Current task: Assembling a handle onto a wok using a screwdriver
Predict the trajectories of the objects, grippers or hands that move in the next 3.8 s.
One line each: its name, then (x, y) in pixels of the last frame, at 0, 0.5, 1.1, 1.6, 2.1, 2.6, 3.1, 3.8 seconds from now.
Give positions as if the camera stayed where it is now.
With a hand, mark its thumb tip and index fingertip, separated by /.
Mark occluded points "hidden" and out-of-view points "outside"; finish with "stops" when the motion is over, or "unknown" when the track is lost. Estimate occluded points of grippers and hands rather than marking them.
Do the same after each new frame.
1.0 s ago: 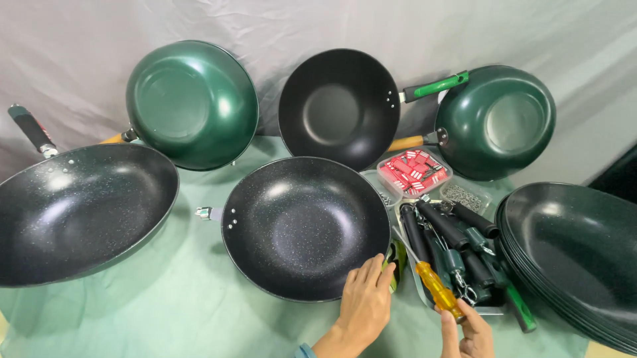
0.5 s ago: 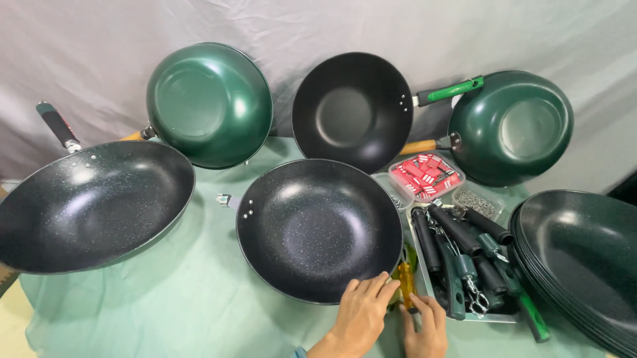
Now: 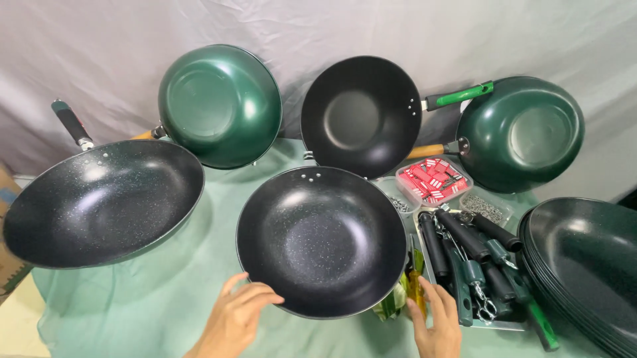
black speckled wok with metal handle bracket: (321, 242) (307, 239) (307, 231) (307, 230) (300, 224) stops
black wok handle: (463, 235) (463, 235) (463, 235) (463, 235) (463, 235) (463, 235) (462, 236) (463, 277)
left hand: (255, 302)/(279, 298) (236, 288)/(254, 273) (267, 292)/(269, 284) (250, 271)/(255, 279) (243, 248)/(243, 249) (392, 316)/(400, 319) (395, 269)/(397, 273) (391, 265)/(395, 269)
right hand: (410, 301)/(421, 280) (345, 310)/(346, 295) (350, 297)/(345, 285) (368, 290)/(362, 281) (346, 290)/(341, 281) (448, 265)/(447, 254) (468, 260)/(480, 241) (497, 300)/(493, 277)

